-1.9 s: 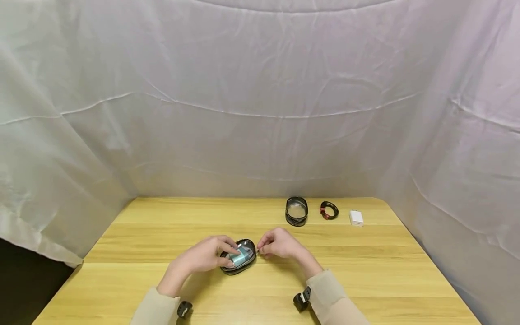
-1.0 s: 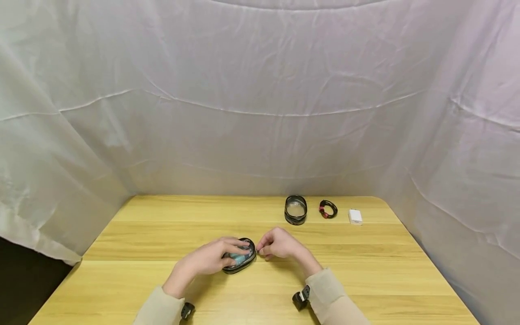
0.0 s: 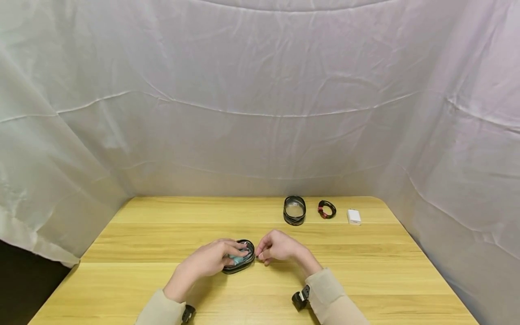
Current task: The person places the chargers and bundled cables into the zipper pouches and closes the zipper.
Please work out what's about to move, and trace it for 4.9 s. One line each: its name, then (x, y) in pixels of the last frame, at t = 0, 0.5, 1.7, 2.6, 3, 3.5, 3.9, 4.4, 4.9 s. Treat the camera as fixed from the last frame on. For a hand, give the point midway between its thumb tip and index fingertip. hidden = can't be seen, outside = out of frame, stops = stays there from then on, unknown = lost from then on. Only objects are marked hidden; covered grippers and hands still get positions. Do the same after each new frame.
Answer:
left hand: (241, 258) (242, 258) (248, 264) (248, 263) (246, 264) (248, 264) stops

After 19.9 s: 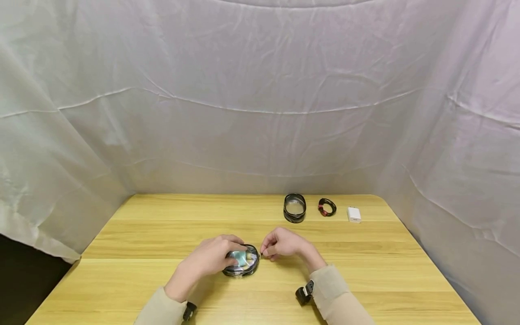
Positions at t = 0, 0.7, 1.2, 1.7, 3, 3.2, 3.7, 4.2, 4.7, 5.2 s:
right hand: (264, 254) (262, 250) (262, 251) (262, 252) (264, 256) (264, 256) (264, 257) (265, 260) (263, 263) (260, 267)

